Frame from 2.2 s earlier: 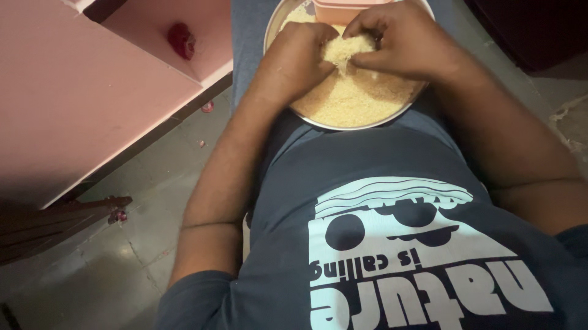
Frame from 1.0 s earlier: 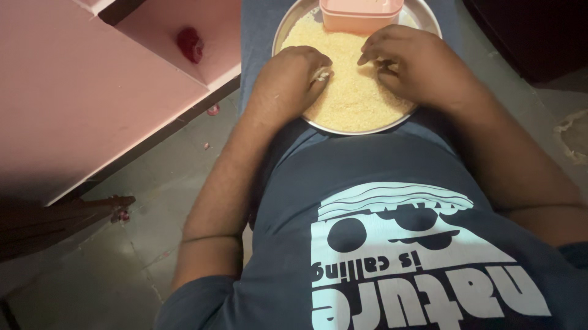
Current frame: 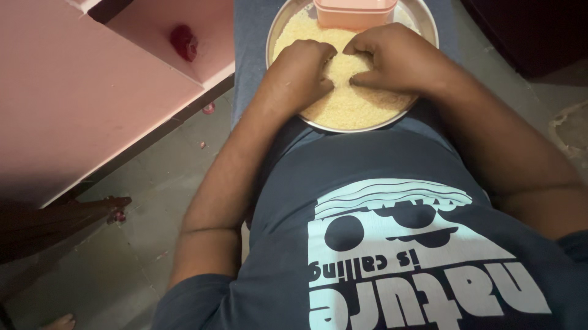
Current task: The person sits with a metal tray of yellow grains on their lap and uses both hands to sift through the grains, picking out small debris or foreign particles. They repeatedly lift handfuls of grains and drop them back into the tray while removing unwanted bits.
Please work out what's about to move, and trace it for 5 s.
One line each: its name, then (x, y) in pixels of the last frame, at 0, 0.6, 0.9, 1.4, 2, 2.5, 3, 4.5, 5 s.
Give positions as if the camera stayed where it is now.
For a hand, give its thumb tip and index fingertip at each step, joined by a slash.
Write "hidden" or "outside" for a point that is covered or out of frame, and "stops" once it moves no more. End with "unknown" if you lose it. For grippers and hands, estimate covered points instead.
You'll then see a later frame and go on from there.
left hand: (328, 81)/(331, 55) (322, 41)/(322, 34) (319, 55)/(321, 43) (317, 91)/(318, 58) (331, 57)/(332, 49) (326, 65)/(320, 58) (314, 89)/(308, 54) (295, 59)/(296, 53) (313, 73)/(309, 55)
right hand: (354, 84)/(351, 51) (384, 34)/(373, 26) (385, 48)/(376, 30) (371, 97)/(371, 50) (369, 66)/(359, 48) (378, 53)/(379, 42) (376, 91)/(382, 40) (393, 47)/(398, 31) (381, 65)/(378, 48)

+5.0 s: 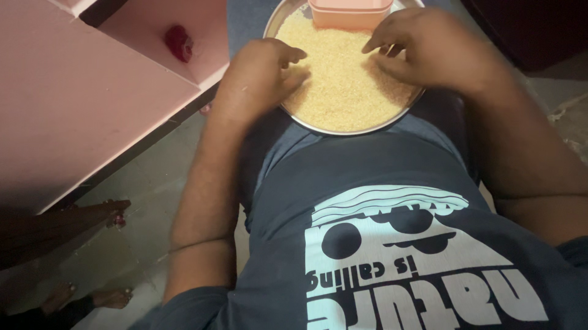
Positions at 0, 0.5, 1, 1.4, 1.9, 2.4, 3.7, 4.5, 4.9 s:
left hand: (306, 76)/(302, 57) (327, 88)/(326, 67) (300, 64)/(308, 55) (287, 53)/(301, 47) (312, 70)/(313, 58) (328, 81)/(333, 63) (308, 56)/(308, 53) (323, 83)/(322, 62) (328, 78)/(330, 65)
right hand: (374, 66)/(370, 48) (347, 93)/(343, 64) (374, 56)/(367, 42) (383, 47)/(371, 35) (372, 58)/(365, 42) (350, 83)/(344, 63) (387, 39)/(379, 27) (360, 87)/(355, 58) (356, 74)/(345, 60)

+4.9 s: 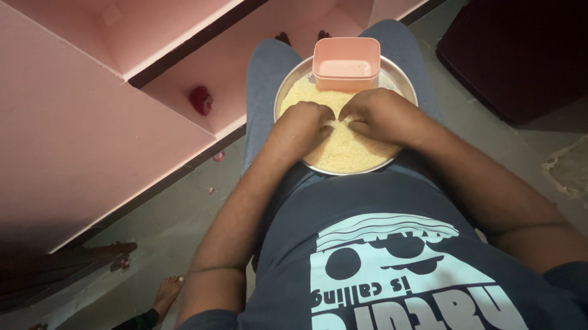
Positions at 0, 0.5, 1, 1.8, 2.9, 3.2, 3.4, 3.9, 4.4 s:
left hand: (328, 130)/(330, 120) (312, 109)/(319, 103) (302, 104)/(308, 97) (321, 140)/(319, 110) (305, 109)/(316, 102) (311, 117)/(318, 106) (313, 127)/(314, 110) (320, 132)/(323, 116) (310, 115)/(318, 107)
right hand: (352, 127)/(343, 116) (367, 106)/(359, 97) (385, 100)/(374, 87) (360, 140)/(362, 105) (372, 103)/(362, 95) (375, 108)/(363, 97) (370, 119)/(367, 97) (352, 137)/(346, 115) (362, 110)/(353, 100)

